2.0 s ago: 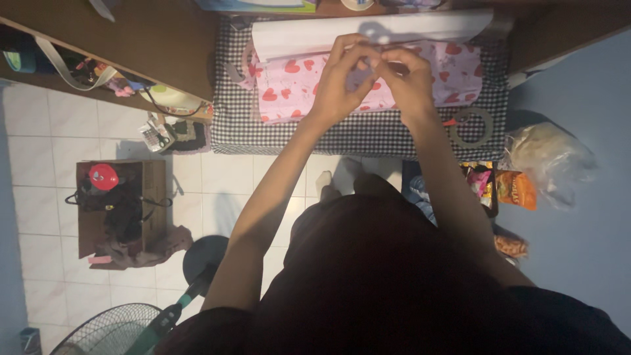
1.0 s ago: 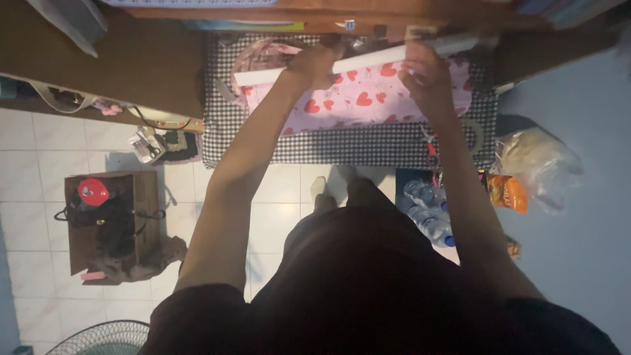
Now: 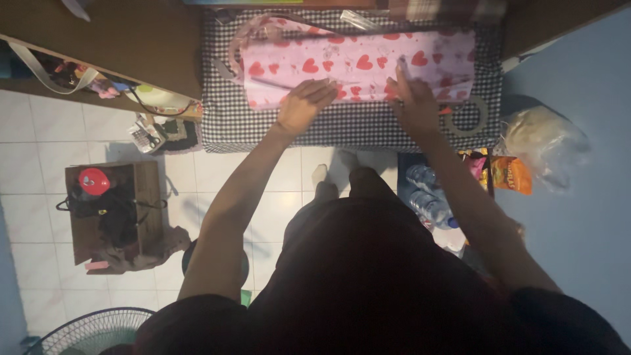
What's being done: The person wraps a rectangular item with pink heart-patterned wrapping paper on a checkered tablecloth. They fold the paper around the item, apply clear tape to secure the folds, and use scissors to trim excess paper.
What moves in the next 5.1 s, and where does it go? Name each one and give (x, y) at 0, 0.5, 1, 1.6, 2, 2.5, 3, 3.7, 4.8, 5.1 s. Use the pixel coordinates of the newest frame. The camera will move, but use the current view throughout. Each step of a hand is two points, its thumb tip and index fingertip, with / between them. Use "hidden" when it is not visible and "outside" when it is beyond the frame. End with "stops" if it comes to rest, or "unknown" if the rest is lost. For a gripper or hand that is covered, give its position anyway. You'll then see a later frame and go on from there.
left hand: (321, 105)/(334, 93) (319, 113)/(332, 94) (310, 107)/(317, 94) (307, 107)/(315, 92) (309, 106)/(313, 96) (308, 107)/(314, 98) (309, 107)/(315, 98) (308, 104)/(324, 85) (315, 103)/(318, 95) (316, 105)/(319, 93)
right hand: (389, 101)/(399, 66) (374, 118)/(374, 92) (375, 107)/(382, 87) (327, 98)/(333, 76) (328, 97)/(367, 81) (325, 95)/(370, 82) (327, 92)/(373, 81) (326, 105)/(368, 79) (328, 102)/(354, 64) (376, 117)/(399, 92)

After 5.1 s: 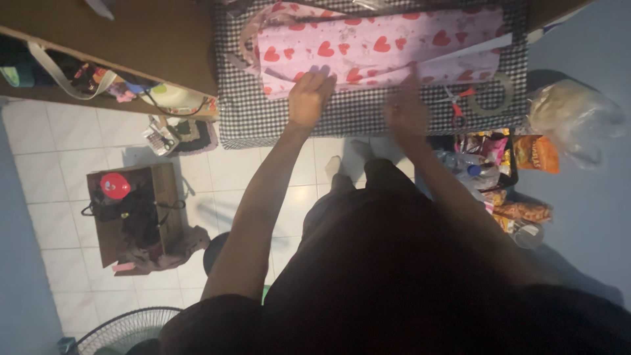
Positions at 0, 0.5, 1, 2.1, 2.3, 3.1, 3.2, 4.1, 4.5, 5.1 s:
roll of clear tape: (490, 95) (490, 95) (489, 96) (422, 20) (413, 20) (412, 34) (412, 34) (403, 45) (390, 51) (386, 55)
left hand: (330, 91)/(333, 78) (330, 87)/(333, 75) (345, 84)/(345, 70) (388, 39)/outside (394, 39)/outside (393, 38)/(398, 17) (392, 37)/(397, 22) (376, 50)/(380, 35) (368, 42)/(371, 33) (374, 43)/(371, 10)
right hand: (392, 100)/(416, 71) (454, 114)/(470, 91) (469, 112)/(474, 110) (421, 53)/(421, 43) (411, 59)/(413, 46) (411, 74)/(412, 62) (411, 74)/(412, 62) (407, 81)/(406, 69) (400, 79)/(400, 69) (392, 80)/(390, 69)

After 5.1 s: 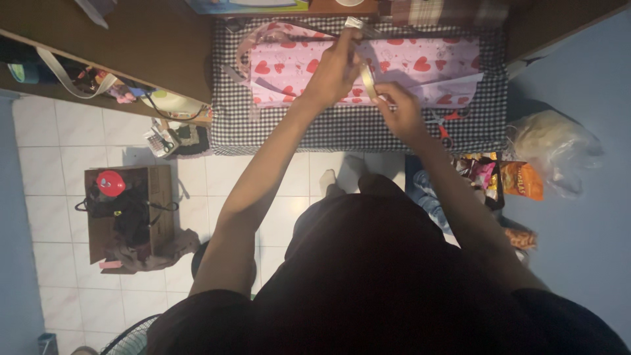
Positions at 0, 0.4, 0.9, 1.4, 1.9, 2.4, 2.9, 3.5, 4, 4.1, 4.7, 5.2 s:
roll of clear tape: (367, 77) (369, 81) (370, 80) (372, 81) (373, 79) (377, 80) (374, 80) (376, 81) (376, 78) (376, 76) (377, 77) (490, 112)
orange-handled scissors: (445, 124) (445, 124) (445, 122) (445, 120) (466, 147) (421, 77) (410, 68) (409, 66) (498, 85) (489, 104) (481, 113) (481, 113)
left hand: (361, 64)/(358, 34) (368, 67)/(365, 19) (364, 67)/(382, 10) (367, 70)/(388, 12) (374, 69)/(390, 13) (377, 78)/(403, 17) (369, 79)/(402, 13) (369, 80)/(406, 13) (370, 78)/(396, 5) (372, 79)/(398, 7) (374, 78)/(395, 5) (376, 52)/(383, 24)
right hand: (377, 100)/(375, 89) (376, 98)/(372, 85) (433, 109)/(439, 102) (442, 133)/(459, 108) (459, 153)/(467, 157) (425, 103)/(430, 63) (422, 93)/(429, 62) (422, 82)/(432, 59) (483, 98)/(492, 89) (474, 111)/(482, 107) (378, 97)/(380, 86) (472, 126)/(481, 118)

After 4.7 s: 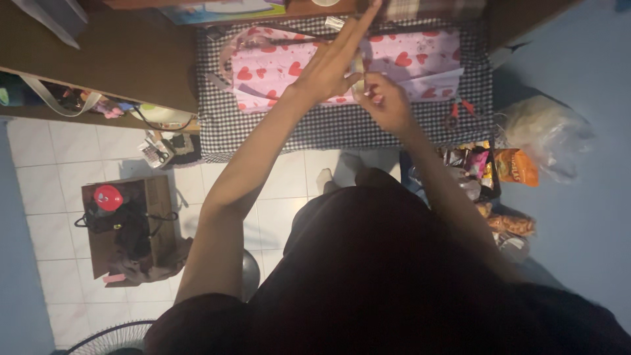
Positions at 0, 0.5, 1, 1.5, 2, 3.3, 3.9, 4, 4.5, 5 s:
roll of clear tape: (358, 77) (479, 105) (472, 111) stops
left hand: (357, 78)/(370, 5) (358, 52)/(364, 24) (376, 57)/(386, 43) (376, 58)/(379, 46) (376, 60)/(380, 47) (363, 104)/(366, 97) stops
right hand: (364, 97)/(365, 85) (463, 119)/(471, 110) (416, 82)/(418, 70) (381, 85)/(385, 78) (379, 87)/(382, 85) (389, 98)/(393, 89) (381, 99)/(380, 102) stops

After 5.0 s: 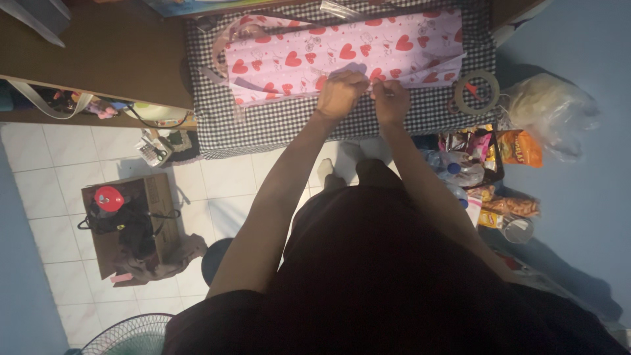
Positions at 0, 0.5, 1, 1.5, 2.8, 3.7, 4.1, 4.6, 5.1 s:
package in pink heart-patterned wrapping paper: (346, 57) (346, 59) (345, 56) (341, 53) (338, 66) (332, 71) (316, 78) (314, 88) (331, 103)
left hand: (362, 89)/(364, 87) (363, 89)/(365, 85) (361, 87)/(372, 76) (368, 82)/(369, 73) (233, 67)/(233, 59) (315, 86)/(309, 89) (297, 85)/(287, 83) (274, 100)/(285, 88) (262, 109)/(301, 92)
right hand: (375, 82)/(375, 89) (375, 81)/(379, 90) (375, 87)/(382, 88) (388, 88)/(400, 83) (448, 81)/(447, 76) (348, 43)/(353, 26) (339, 65)/(340, 53) (341, 98)/(337, 94) (369, 115)/(364, 115)

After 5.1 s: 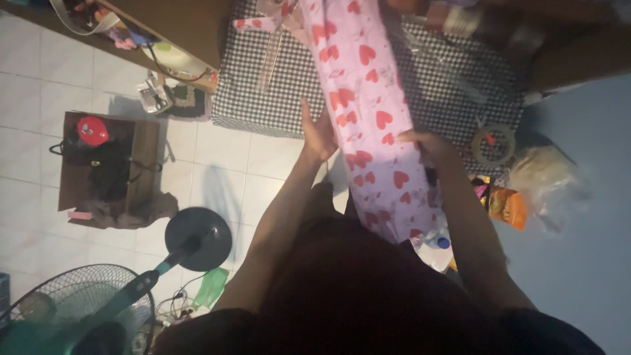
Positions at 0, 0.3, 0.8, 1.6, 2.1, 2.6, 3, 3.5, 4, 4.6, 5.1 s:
package in pink heart-patterned wrapping paper: (370, 116) (375, 126) (393, 130) (386, 123) (387, 123) (390, 123) (381, 119) (389, 94) (391, 100) (400, 100) (399, 104)
roll of clear tape: (494, 145) (494, 145) (494, 145) (494, 145) (494, 145) (494, 145) (494, 145) (494, 145) (494, 145) (501, 154) (499, 158)
left hand: (304, 101)/(346, 96) (330, 97)/(365, 97) (362, 99)/(378, 95) (368, 106)/(371, 109) (351, 105)/(362, 105) (333, 96)/(371, 101) (356, 124)/(369, 124) (375, 120)/(375, 116) (376, 125)/(376, 117) (396, 117)/(398, 112) (406, 139)/(424, 105)
right hand: (400, 138)/(392, 136) (408, 148)/(406, 141) (412, 156)/(417, 160) (398, 129)/(426, 103) (412, 128)/(415, 127) (410, 135)/(418, 128) (417, 110)/(408, 107) (384, 71)/(375, 51) (425, 133)/(428, 127) (488, 139)/(490, 140) (449, 131)/(453, 127)

